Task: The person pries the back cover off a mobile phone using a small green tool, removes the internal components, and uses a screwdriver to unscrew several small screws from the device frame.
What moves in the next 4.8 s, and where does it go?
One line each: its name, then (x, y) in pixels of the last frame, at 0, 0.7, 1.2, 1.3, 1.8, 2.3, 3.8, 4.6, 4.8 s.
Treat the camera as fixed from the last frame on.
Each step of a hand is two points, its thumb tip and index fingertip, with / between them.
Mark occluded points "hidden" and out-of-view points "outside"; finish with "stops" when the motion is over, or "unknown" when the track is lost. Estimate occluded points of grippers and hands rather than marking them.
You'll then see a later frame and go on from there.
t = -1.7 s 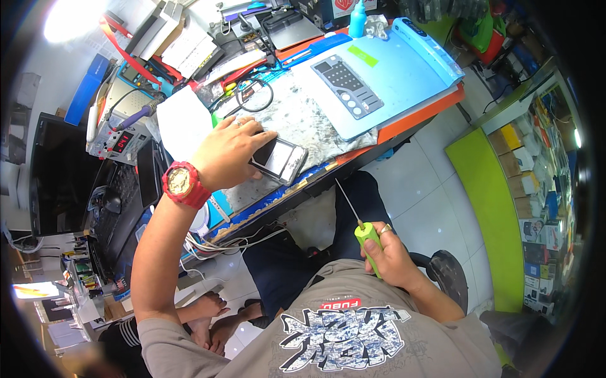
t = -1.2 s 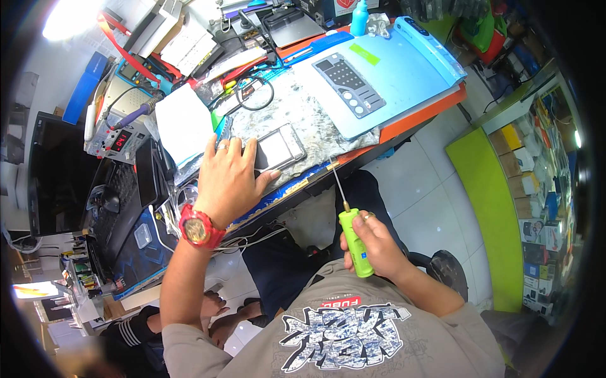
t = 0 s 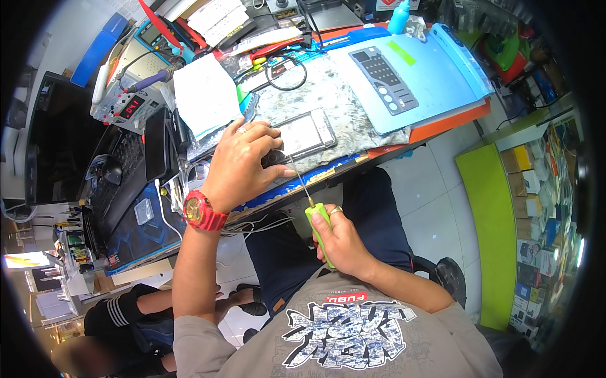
green-handled tool with thin metal shaft: (317, 218) (317, 215) (334, 208) (340, 206) (349, 200) (342, 203) (352, 207) (356, 197) (355, 193)
left hand: (289, 174)/(277, 144) (293, 174)/(277, 144) (304, 167)/(285, 139) (307, 166)/(287, 138) (301, 160)/(289, 140) (307, 154)/(301, 144) (326, 149)/(314, 150) stops
right hand: (313, 213)/(313, 223) (313, 212)/(313, 220) (332, 201)/(328, 210) (338, 199)/(333, 208) (349, 193)/(343, 204) (339, 199)/(336, 209) (358, 190)/(348, 211) (362, 177)/(344, 200) (361, 174)/(347, 199)

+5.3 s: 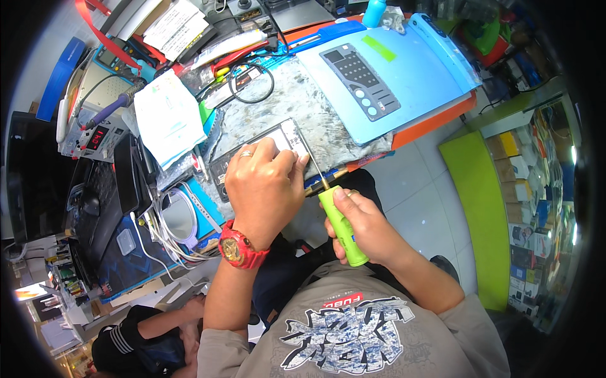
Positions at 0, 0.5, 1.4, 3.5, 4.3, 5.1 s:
green-handled tool with thin metal shaft: (334, 204) (330, 201) (330, 199) (324, 191) (324, 190) (325, 185)
right hand: (338, 187)/(330, 211) (334, 183)/(325, 207) (333, 183)/(327, 206) (328, 173)/(320, 201) (328, 174)/(319, 198) (333, 163)/(319, 194)

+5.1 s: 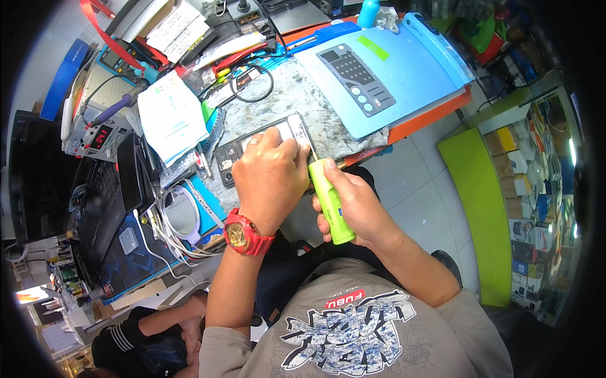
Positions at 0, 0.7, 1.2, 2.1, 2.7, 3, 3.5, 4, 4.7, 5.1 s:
green-handled tool with thin metal shaft: (323, 180) (334, 212) (342, 206) (337, 207) (340, 202) (336, 202) (335, 201) (333, 196) (330, 189) (361, 201)
right hand: (330, 158)/(317, 188) (335, 201)/(331, 218) (343, 196)/(338, 215) (340, 195)/(334, 217) (342, 189)/(338, 210) (338, 190)/(334, 212) (339, 187)/(333, 211) (337, 180)/(333, 206) (334, 171)/(328, 199) (365, 195)/(351, 206)

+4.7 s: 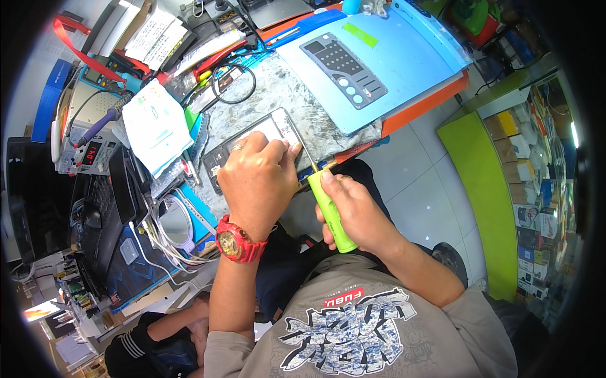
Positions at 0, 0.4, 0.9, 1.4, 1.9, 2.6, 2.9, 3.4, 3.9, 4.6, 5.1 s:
green-handled tool with thin metal shaft: (323, 188) (355, 201) (307, 279) (342, 261) (364, 238) (326, 226) (298, 227) (301, 225) (304, 222) stops
right hand: (325, 170)/(321, 198) (357, 196)/(345, 205) (308, 283)/(305, 279) (338, 274)/(337, 258) (363, 247)/(361, 237) (321, 235)/(326, 223) (293, 234)/(300, 222) (295, 233)/(302, 222) (298, 229)/(304, 220) (297, 230)/(303, 222) (296, 227)/(301, 217)

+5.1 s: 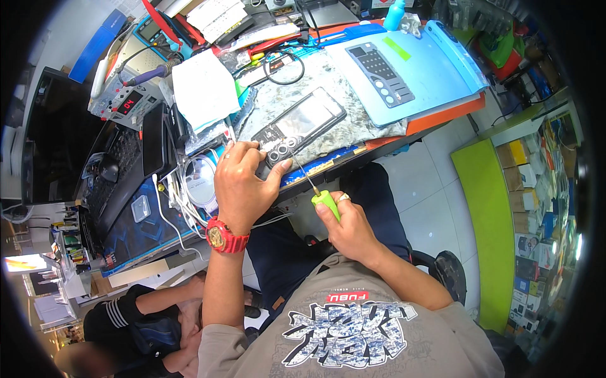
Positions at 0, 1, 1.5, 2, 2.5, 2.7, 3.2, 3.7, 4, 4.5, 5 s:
green-handled tool with thin metal shaft: (324, 201) (327, 201) (319, 209) (317, 213) (314, 208) (326, 214) (321, 216) (316, 210) (316, 209) (316, 208) (316, 204)
left hand: (283, 165)/(262, 158) (281, 170)/(262, 151) (277, 176)/(263, 147) (275, 173)/(264, 151) (275, 173)/(263, 152) (274, 173)/(261, 152) (275, 173)/(260, 152) (275, 171)/(260, 152) (275, 171)/(258, 154) (277, 170)/(260, 154) (278, 168)/(270, 139)
right hand: (319, 206)/(322, 200) (322, 206)/(327, 202) (313, 212)/(321, 215) (312, 208)/(319, 225) (311, 201)/(315, 219) (320, 205)/(325, 224) (315, 208)/(325, 229) (312, 200)/(319, 223) (313, 200)/(320, 222) (316, 197)/(319, 219) (314, 193)/(320, 217)

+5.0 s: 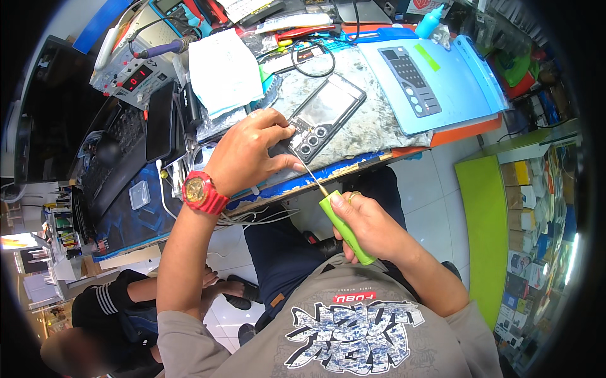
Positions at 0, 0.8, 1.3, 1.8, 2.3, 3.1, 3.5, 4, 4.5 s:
black phone with back cover removed: (322, 117) (321, 117) (321, 117) (322, 120) (317, 132) (316, 134) stops
green-handled tool with thin metal shaft: (334, 207) (334, 203) (353, 207) (355, 208) (346, 215) (355, 205) (363, 198) (379, 188) (375, 191)
left hand: (297, 165)/(291, 133) (293, 164)/(292, 132) (296, 165)/(289, 131) (319, 166)/(303, 129) (294, 174)/(294, 145) (293, 174)/(291, 149) (292, 178)/(290, 150) stops
right hand: (335, 196)/(336, 220) (334, 188)/(336, 220) (353, 194)/(350, 221) (351, 213)/(354, 207) (340, 225)/(347, 212) (350, 212)/(353, 206) (362, 200)/(360, 200) (379, 184)/(374, 197) (375, 189)/(370, 201)

